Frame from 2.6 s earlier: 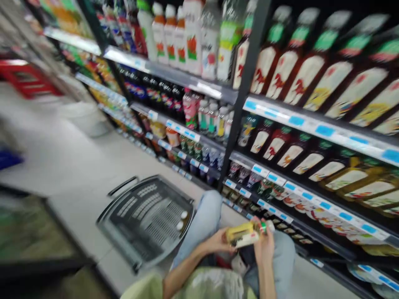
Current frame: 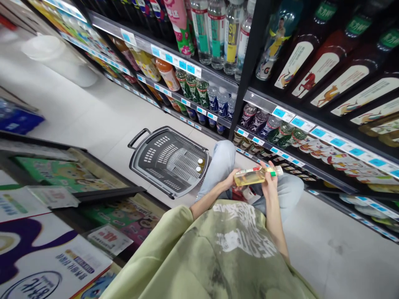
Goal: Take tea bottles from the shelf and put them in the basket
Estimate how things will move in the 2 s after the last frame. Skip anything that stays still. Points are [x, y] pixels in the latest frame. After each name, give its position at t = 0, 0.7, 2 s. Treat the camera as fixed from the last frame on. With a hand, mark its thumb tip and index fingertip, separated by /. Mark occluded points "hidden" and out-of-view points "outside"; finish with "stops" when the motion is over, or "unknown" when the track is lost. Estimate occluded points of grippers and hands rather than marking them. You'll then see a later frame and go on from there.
yellow tea bottle with white cap: [256, 175] [237, 183] [182, 175]
left hand: [240, 168]/[245, 185] [238, 186]/[242, 175] [185, 171]/[181, 171]
right hand: [268, 170]/[270, 162] [234, 186]/[237, 174] [292, 182]/[296, 178]

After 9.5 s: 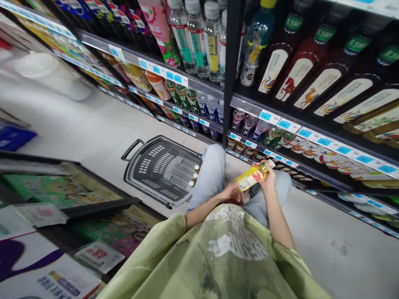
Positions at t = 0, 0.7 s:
left hand: [240, 183]/[244, 190] [239, 178]/[241, 174]

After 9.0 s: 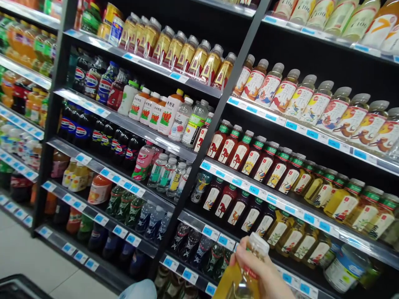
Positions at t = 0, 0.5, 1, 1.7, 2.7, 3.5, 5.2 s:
yellow tea bottle with white cap: [240, 278] [237, 295] outside outside outside outside hidden
right hand: [239, 244]/[242, 252] [247, 235]/[250, 257] [242, 236]/[249, 248] [224, 250]/[236, 251] outside outside outside

